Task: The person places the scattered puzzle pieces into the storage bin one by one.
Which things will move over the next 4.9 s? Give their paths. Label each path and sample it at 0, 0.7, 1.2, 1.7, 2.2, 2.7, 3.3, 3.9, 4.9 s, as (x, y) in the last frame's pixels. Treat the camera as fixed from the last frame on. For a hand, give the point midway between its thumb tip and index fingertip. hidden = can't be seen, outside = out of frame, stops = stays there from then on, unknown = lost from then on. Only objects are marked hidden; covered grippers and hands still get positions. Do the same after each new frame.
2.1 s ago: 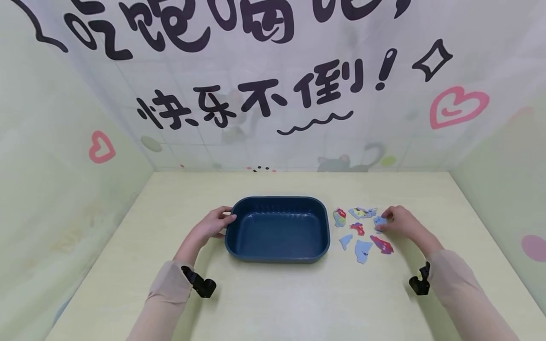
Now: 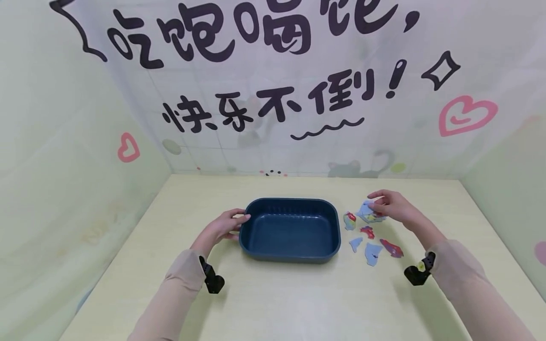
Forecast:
plain light blue puzzle piece: (366, 209) (340, 207) (319, 207) (302, 210) (285, 212) (275, 215) (269, 223) stops
right hand: (358, 203) (334, 201) (314, 203) (297, 205) (280, 207) (270, 211) (265, 218) (276, 211) (318, 197)

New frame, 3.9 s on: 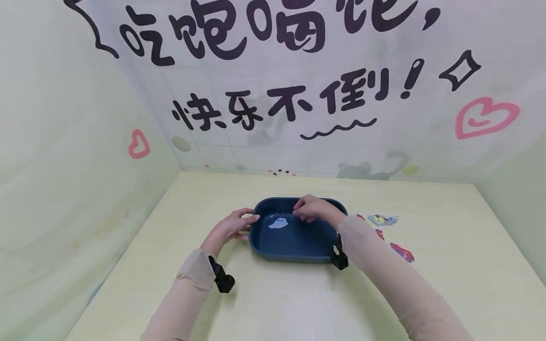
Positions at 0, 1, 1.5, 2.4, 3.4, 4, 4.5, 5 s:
right hand: (284, 211) (327, 199) (349, 202) (376, 209) (377, 219) (377, 219) (380, 217) (379, 214)

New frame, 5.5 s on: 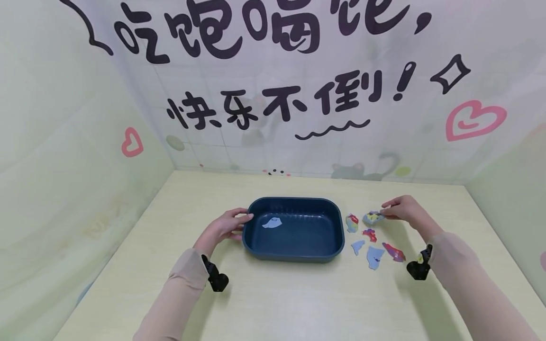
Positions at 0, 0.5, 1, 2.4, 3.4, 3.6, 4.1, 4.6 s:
blue and yellow puzzle piece: (373, 217) (365, 209) (356, 200) (314, 210) (299, 218) stops
right hand: (371, 210) (362, 203) (355, 195) (312, 204) (297, 212) (297, 214) (300, 213) (311, 206)

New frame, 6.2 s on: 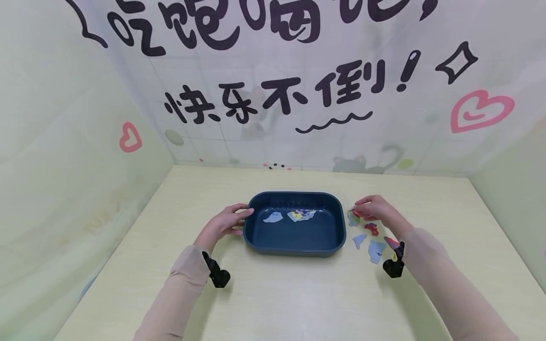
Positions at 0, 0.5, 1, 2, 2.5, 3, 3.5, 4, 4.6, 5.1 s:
red, green and blue puzzle piece: (354, 217) (353, 217) (352, 217) (353, 215) (350, 205) (345, 201) (329, 203) (311, 208) (288, 219) (278, 227)
right hand: (345, 206) (344, 212) (342, 218) (342, 208) (337, 199) (332, 196) (315, 198) (297, 204) (277, 216) (266, 223)

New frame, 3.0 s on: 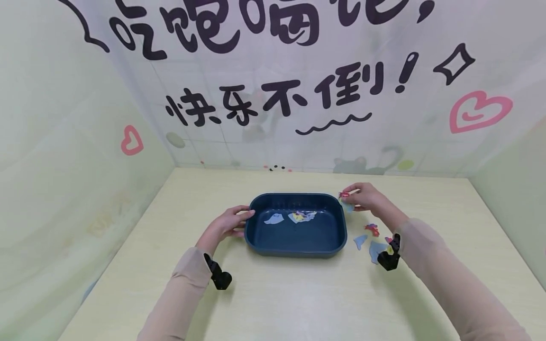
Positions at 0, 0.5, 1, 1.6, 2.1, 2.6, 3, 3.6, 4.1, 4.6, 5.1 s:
red, green and blue puzzle piece: (346, 202) (330, 204) (311, 208) (289, 220) (279, 229) (272, 232) stops
right hand: (333, 197) (316, 199) (297, 205) (277, 217) (267, 224) (257, 228) (254, 226) (273, 214) (292, 208) (308, 201) (337, 200)

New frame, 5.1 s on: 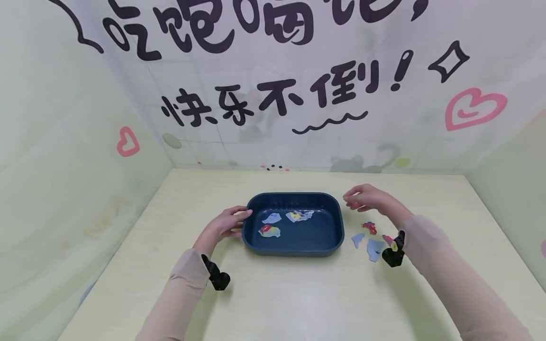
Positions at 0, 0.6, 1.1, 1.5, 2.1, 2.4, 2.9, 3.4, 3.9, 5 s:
small red puzzle piece: (369, 227) (369, 227) (370, 227) (369, 227) (369, 227) (369, 226) (368, 222) (364, 215) (353, 209) (314, 213)
right hand: (334, 199) (353, 213) (357, 224) (358, 225) (358, 225) (358, 227) (357, 222) (352, 214) (341, 208) (304, 210)

